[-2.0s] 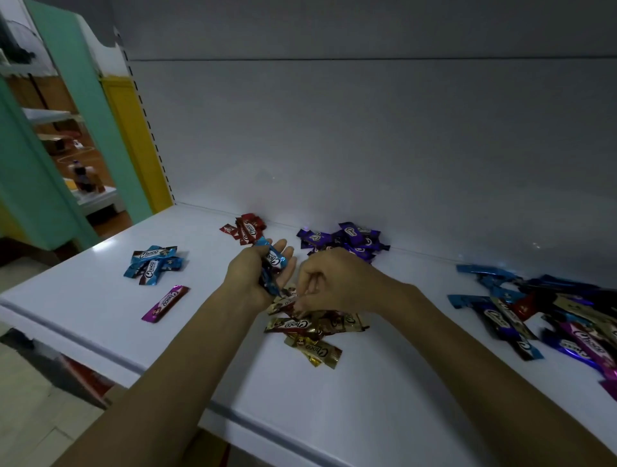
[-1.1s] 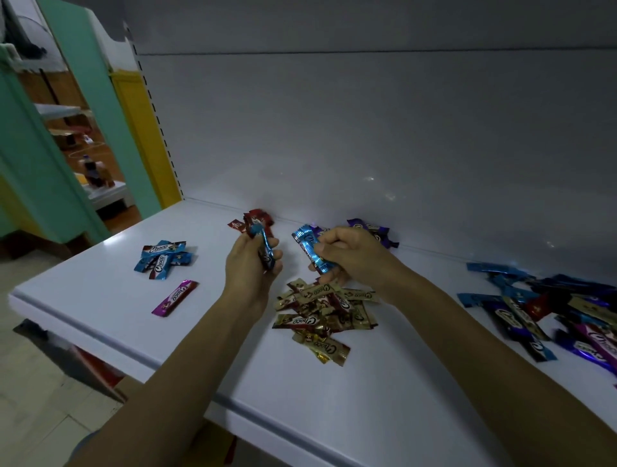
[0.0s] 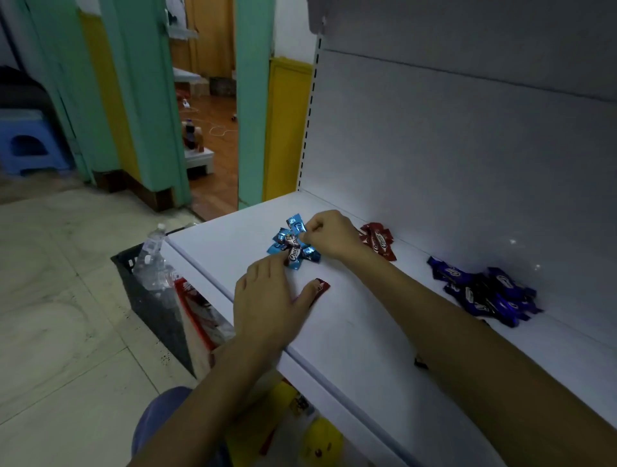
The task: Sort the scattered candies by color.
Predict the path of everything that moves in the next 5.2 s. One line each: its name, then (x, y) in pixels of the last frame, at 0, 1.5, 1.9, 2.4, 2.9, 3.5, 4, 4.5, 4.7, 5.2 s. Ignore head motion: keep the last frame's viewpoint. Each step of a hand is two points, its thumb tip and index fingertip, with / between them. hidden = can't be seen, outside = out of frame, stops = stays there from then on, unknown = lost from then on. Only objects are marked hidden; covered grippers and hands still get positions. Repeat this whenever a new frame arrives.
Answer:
small handful of mixed candies: hidden hidden hidden hidden outside outside (496, 314) (304, 287) (276, 284) (323, 288)
pink candy: hidden hidden hidden hidden hidden outside (535, 283) (364, 250) (329, 288) (327, 294)
gold candy: hidden hidden hidden hidden hidden hidden hidden hidden (293, 271) (351, 264)
left hand: (322, 277)/(286, 250) outside outside outside outside outside (525, 312)/(517, 283) (321, 273)/(314, 265) (284, 281)/(283, 267) (335, 281)/(333, 260)
right hand: (300, 233)/(304, 236) outside outside outside outside outside (541, 281)/(534, 285) (374, 252)/(366, 249) (344, 278)/(342, 285) (343, 266)/(334, 264)

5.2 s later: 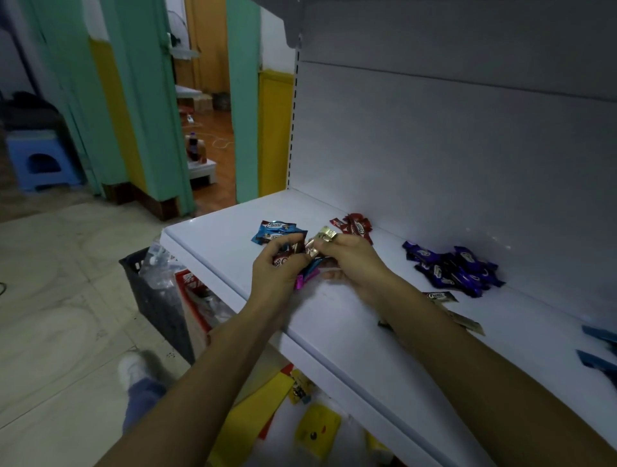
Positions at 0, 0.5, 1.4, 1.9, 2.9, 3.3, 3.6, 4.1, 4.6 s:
small handful of mixed candies: (297, 262) (367, 267) (354, 286) (261, 253) (274, 245) (356, 263) (385, 284) (391, 290) (382, 288)
gold candy: (321, 241) (422, 240) hidden hidden hidden hidden hidden hidden hidden
blue candy: (312, 266) (381, 263) (389, 276) (302, 226) hidden hidden hidden hidden hidden
gold candy: hidden hidden hidden hidden (271, 237) (368, 252) (412, 266) hidden hidden
gold candy: hidden hidden hidden hidden hidden hidden (390, 276) (411, 292) (436, 299)
purple candy: hidden hidden hidden hidden (283, 221) (368, 235) (382, 247) (406, 270) (396, 269)
pink candy: hidden hidden hidden hidden hidden hidden (387, 308) (391, 323) (382, 318)
left hand: (307, 255)/(305, 237) (375, 259)/(375, 238) (363, 267)/(358, 254) (246, 213)/(277, 233) (278, 226)/(280, 221) (356, 234)/(363, 240) (404, 268)/(399, 256) (416, 283)/(402, 271) (395, 281)/(398, 266)
right hand: (314, 242)/(308, 242) (431, 239)/(420, 234) (400, 259)/(391, 260) (315, 221)/(313, 220) (290, 233)/(285, 236) (382, 254)/(376, 252) (425, 264)/(423, 268) (449, 278)/(444, 290) (435, 315)/(438, 310)

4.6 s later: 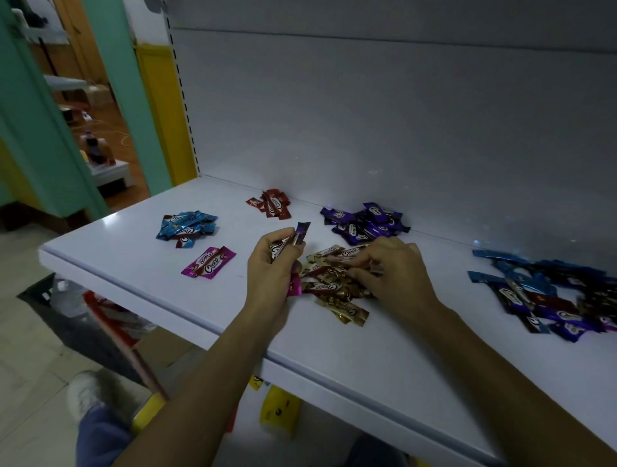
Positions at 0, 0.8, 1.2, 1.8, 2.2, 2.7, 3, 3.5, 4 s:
small handful of mixed candies: (289, 256) (308, 260) (318, 253) (334, 240) (294, 241) (133, 260) (110, 259) (132, 253) (260, 236)
purple candy: (300, 235) (354, 243) (388, 224) hidden hidden hidden hidden hidden hidden
blue candy: (279, 247) (307, 248) (323, 230) (339, 221) (317, 209) (182, 208) (164, 227) hidden hidden
purple candy: hidden hidden hidden hidden (295, 231) (128, 253) (101, 249) (131, 222) (319, 202)
gold candy: hidden hidden hidden hidden hidden hidden hidden (114, 237) (254, 214)
pink candy: (294, 285) (313, 298) (315, 283) (329, 264) (294, 252) (138, 269) (126, 273) (151, 268) (265, 248)
left hand: (301, 247)/(300, 232) (328, 238)/(328, 230) (311, 225)/(327, 231) (333, 205)/(341, 216) (281, 203)/(298, 213) (126, 239)/(136, 231) (104, 233)/(119, 232) (127, 217)/(138, 229) (259, 213)/(270, 208)
right hand: (346, 270)/(348, 265) (363, 236)/(357, 235) (400, 226)/(397, 215) (407, 206)/(395, 224) (330, 204)/(324, 210) (180, 206)/(183, 207) (165, 231)/(167, 221) (136, 209)/(136, 218) (322, 192)/(316, 192)

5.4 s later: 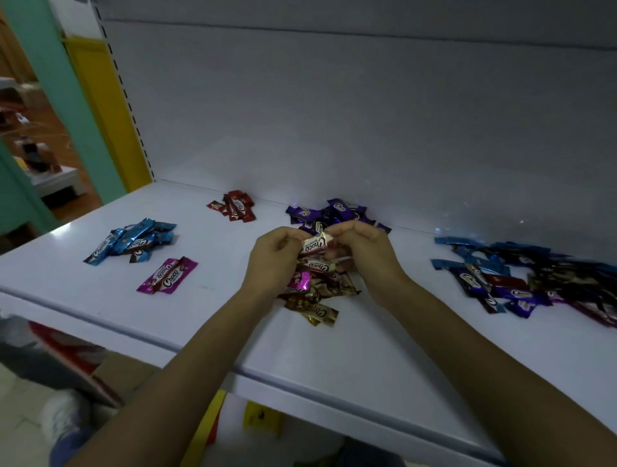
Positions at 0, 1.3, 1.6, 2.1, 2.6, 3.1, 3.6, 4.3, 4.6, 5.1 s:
pile of mixed candies: (530, 277) (530, 277) (530, 277) (530, 277) (554, 275) (556, 279) (539, 285) (515, 283) stops
pink candy: (300, 280) (170, 276) stops
large handful of mixed candies: hidden hidden hidden hidden hidden hidden (527, 264) (513, 212) (509, 205) (494, 216)
left hand: (296, 237)/(313, 239) (110, 266)/(113, 259) (195, 249)/(189, 226) (487, 300)/(459, 231) (542, 317)/(499, 244) (583, 322)/(563, 260) (519, 278)/(539, 256) (516, 221)/(507, 194) (515, 213)/(501, 185) (507, 214)/(488, 199)
right hand: (336, 235)/(322, 232) (170, 262)/(175, 244) (214, 240)/(222, 213) (489, 253)/(489, 249) (574, 257)/(583, 262) (586, 255)/(561, 253) (589, 252)/(577, 257) (561, 232)/(550, 236) (552, 204)/(518, 213) (527, 218)/(531, 214)

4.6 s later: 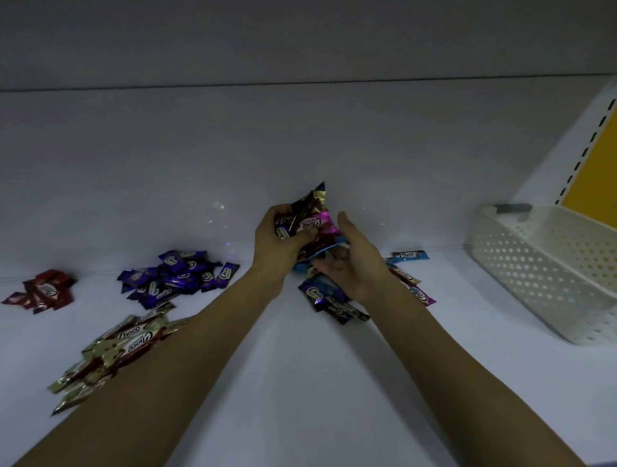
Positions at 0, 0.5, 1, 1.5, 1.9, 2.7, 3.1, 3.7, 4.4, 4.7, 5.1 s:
large handful of mixed candies: (308, 223) (301, 237) (300, 248) (286, 244) (282, 243) (62, 284) (22, 336) outside outside outside outside
red candy: hidden (316, 250) (318, 268) (317, 311) (317, 311) hidden hidden hidden hidden hidden hidden
gold candy: hidden (331, 232) (333, 236) (338, 236) (324, 233) (155, 283) (123, 350) (123, 350) hidden hidden hidden
blue candy: hidden hidden hidden hidden hidden hidden hidden (32, 327) outside outside outside
gold candy: hidden hidden hidden hidden hidden (61, 252) (14, 295) outside outside outside outside
left hand: (314, 230)/(298, 208) (309, 232)/(292, 222) (311, 246)/(290, 237) (300, 247)/(282, 238) (295, 246)/(278, 239) (72, 286)/(39, 277) (23, 346)/(1, 329) outside outside outside outside
right hand: (336, 216)/(321, 228) (325, 233)/(329, 227) (335, 234)/(339, 231) (343, 234)/(346, 230) (326, 233)/(328, 230) (161, 268)/(156, 264) (106, 295)/(107, 305) (37, 317)/(37, 313) outside/(8, 291) outside outside

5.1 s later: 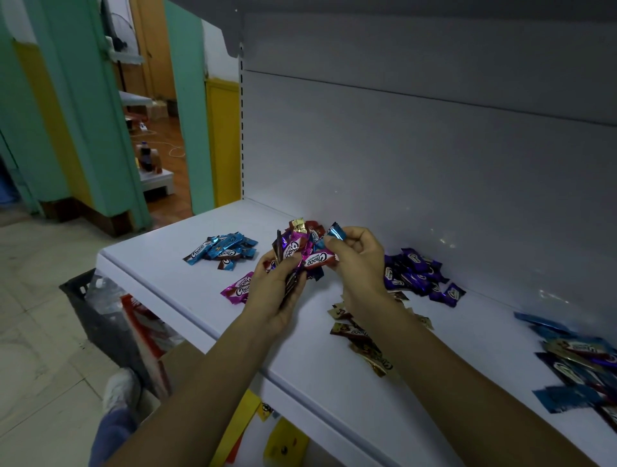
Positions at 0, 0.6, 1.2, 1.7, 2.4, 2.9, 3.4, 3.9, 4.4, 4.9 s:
large handful of mixed candies: (296, 252) (267, 246) (174, 249) (204, 241) (296, 258) (345, 297) (344, 298) (343, 301) (352, 308) (354, 283)
blue candy: (334, 234) (315, 227) (238, 240) hidden hidden hidden hidden hidden hidden hidden
gold candy: (298, 228) (269, 217) (178, 221) (208, 213) (340, 239) (397, 303) hidden hidden hidden hidden
gold candy: hidden hidden hidden hidden hidden hidden (364, 280) (399, 307) hidden hidden
purple candy: hidden hidden hidden hidden (299, 228) (356, 264) (353, 267) (353, 269) (366, 273) (429, 255)
left hand: (300, 253)/(294, 249) (270, 244)/(262, 239) (176, 249)/(167, 242) (204, 237)/(199, 231) (299, 258)/(289, 248) (347, 297)/(342, 285) (343, 300)/(342, 288) (342, 300)/(342, 289) (353, 308)/(349, 292) (354, 279)/(351, 269)
right hand: (326, 237)/(335, 231) (320, 225)/(325, 220) (244, 236)/(246, 231) (215, 208)/(215, 220) (339, 237)/(339, 232) (389, 305)/(395, 300) (368, 272)/(363, 280) (417, 286)/(406, 288) (386, 272)/(383, 258) (436, 260)/(445, 261)

